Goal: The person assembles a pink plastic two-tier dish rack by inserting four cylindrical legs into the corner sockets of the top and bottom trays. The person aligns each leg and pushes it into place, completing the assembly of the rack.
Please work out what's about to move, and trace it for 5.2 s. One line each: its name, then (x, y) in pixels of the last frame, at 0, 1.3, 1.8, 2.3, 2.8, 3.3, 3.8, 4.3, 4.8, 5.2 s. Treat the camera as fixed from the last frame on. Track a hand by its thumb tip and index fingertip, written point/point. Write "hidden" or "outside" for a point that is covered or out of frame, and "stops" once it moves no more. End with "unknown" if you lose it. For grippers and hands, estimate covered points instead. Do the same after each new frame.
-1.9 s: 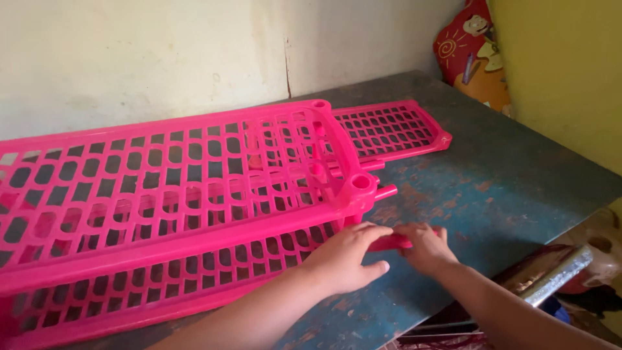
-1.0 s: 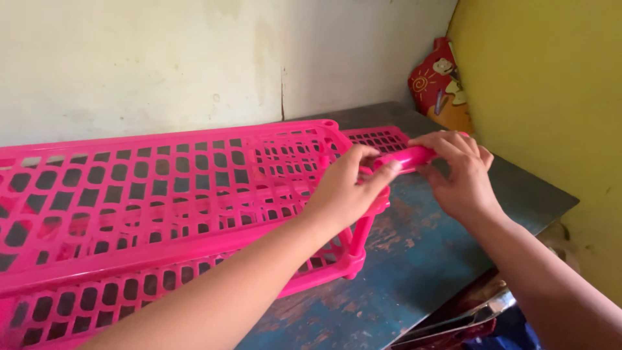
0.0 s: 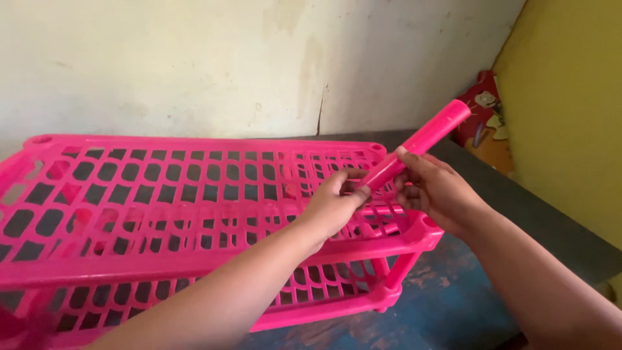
pink plastic tube leg: (412, 147) (414, 107) (403, 108) (383, 102) (386, 104) stops
pink two-tier plastic rack: (209, 209) (201, 217) (202, 216) (205, 216) (207, 217) (208, 221) stops
left hand: (367, 189)/(366, 176) (358, 176)/(349, 141) (365, 183)/(350, 140) stops
right hand: (405, 150)/(394, 165) (397, 105)/(399, 118) (386, 117)/(393, 122) (371, 110)/(379, 118) (373, 116)/(378, 117) (367, 92)/(385, 101) (370, 87)/(381, 99) (367, 92)/(375, 102) (371, 94)/(380, 102) (371, 89)/(379, 101)

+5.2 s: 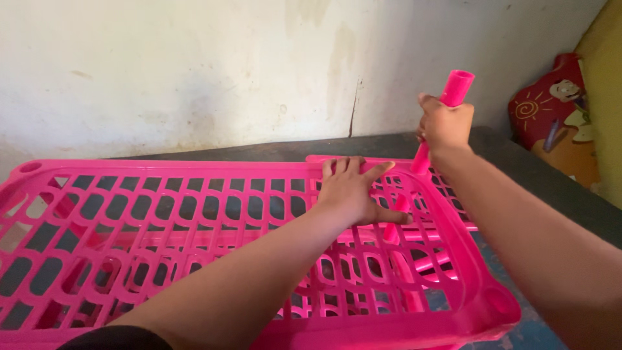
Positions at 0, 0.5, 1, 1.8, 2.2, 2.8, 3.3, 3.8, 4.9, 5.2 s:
right hand: (419, 97)/(430, 114) (433, 112)/(441, 121) (421, 106)/(429, 122) (423, 105)/(442, 116) (424, 90)/(435, 108) (412, 105)/(433, 120) (418, 110)/(432, 116) (420, 95)/(428, 111) (417, 112)/(427, 117) (415, 97)/(433, 111)

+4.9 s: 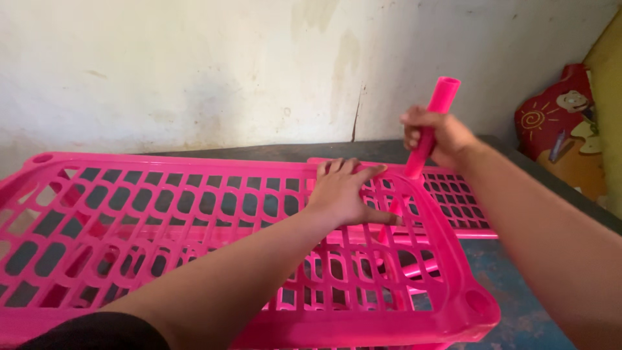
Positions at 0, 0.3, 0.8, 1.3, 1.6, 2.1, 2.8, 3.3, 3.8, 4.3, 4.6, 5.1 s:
pink plastic tube leg: hidden hidden hidden hidden hidden hidden hidden (483, 289) (483, 289) (489, 283) (491, 298) (536, 258)
left hand: (397, 228)/(381, 166) (397, 228)/(380, 164) (396, 230)/(379, 168) (395, 229)/(376, 165) (394, 227)/(377, 165) (396, 229)/(377, 165) (396, 226)/(381, 166) (457, 220)/(446, 197) (483, 252)/(477, 241) (468, 253)/(462, 253) (471, 251)/(467, 253) (506, 220)/(490, 198)
right hand: (411, 115)/(420, 121) (408, 101)/(426, 115) (409, 108)/(420, 114) (408, 101)/(416, 113) (402, 105)/(421, 113) (409, 105)/(420, 121) (413, 113)/(420, 119) (484, 170)/(470, 170) (463, 249)/(457, 245) (427, 299)/(427, 272) (440, 303)/(433, 285) (483, 255)/(487, 230)

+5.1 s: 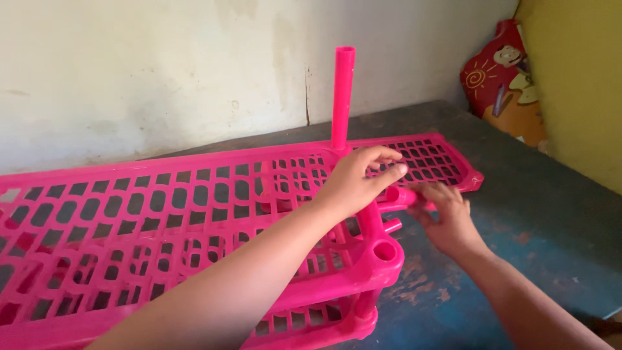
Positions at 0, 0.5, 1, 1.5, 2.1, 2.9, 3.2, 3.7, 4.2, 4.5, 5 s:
pink plastic tube leg: (414, 198) (363, 147) (345, 156) (261, 238) (145, 292) (220, 313) (298, 300) hidden (319, 332) hidden outside
left hand: (407, 174)/(399, 157) (386, 164)/(384, 153) (358, 171)/(369, 170) (363, 284)/(368, 224) (368, 308)/(380, 214) (371, 300)/(374, 212) (374, 301)/(375, 212) (377, 301)/(373, 212) (378, 300)/(378, 213) (376, 301)/(378, 212) (374, 305)/(385, 217)
right hand: (412, 212)/(412, 188) (415, 153)/(417, 118) (403, 122)/(401, 134) (374, 160)/(392, 194) (365, 185)/(402, 204) (377, 202)/(394, 215) (376, 183)/(403, 208) (367, 197)/(394, 215) (379, 174)/(397, 203) (370, 188)/(392, 208) (380, 144)/(400, 178)

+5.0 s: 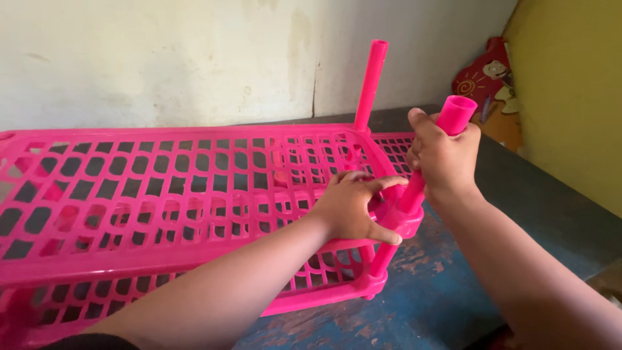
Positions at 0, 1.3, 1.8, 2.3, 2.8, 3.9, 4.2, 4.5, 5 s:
left hand: (396, 246)/(405, 180) (393, 246)/(389, 180) stops
right hand: (413, 113)/(429, 140) (401, 143)/(417, 162) (402, 147)/(418, 160) (401, 137)/(418, 162) (397, 159)/(417, 179) (396, 147)/(415, 162) (404, 156)/(430, 171) (402, 141)/(412, 159) (406, 148)/(428, 162)

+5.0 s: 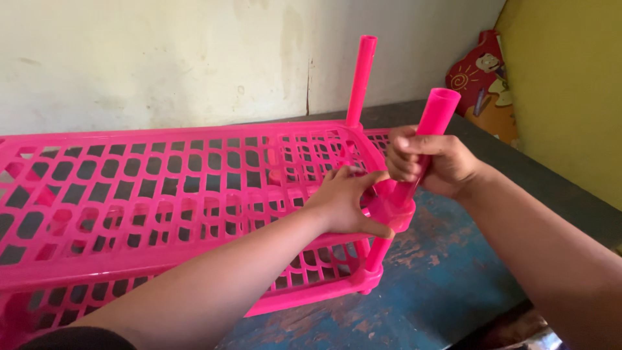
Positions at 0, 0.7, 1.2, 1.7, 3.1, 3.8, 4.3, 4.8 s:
pink plastic tube leg: (422, 148) (424, 150) (424, 147) (423, 149) (431, 151) (451, 138) stops
pink two-tier plastic rack: (192, 199) (192, 199) (197, 197) (194, 198) (201, 197) (217, 197) (227, 198) (227, 198)
left hand: (387, 240)/(385, 174) (388, 242)/(396, 175) (390, 241)/(398, 176) (389, 240)/(384, 173) (394, 244)/(391, 175) (440, 175)/(394, 112) (536, 152)/(565, 109) (447, 234)/(425, 194)
right hand: (396, 140)/(419, 154) (402, 129)/(417, 144) (399, 116)/(418, 143) (394, 135)/(413, 156) (404, 143)/(414, 163) (453, 171)/(433, 147) (489, 156)/(468, 147) (425, 197)/(413, 185)

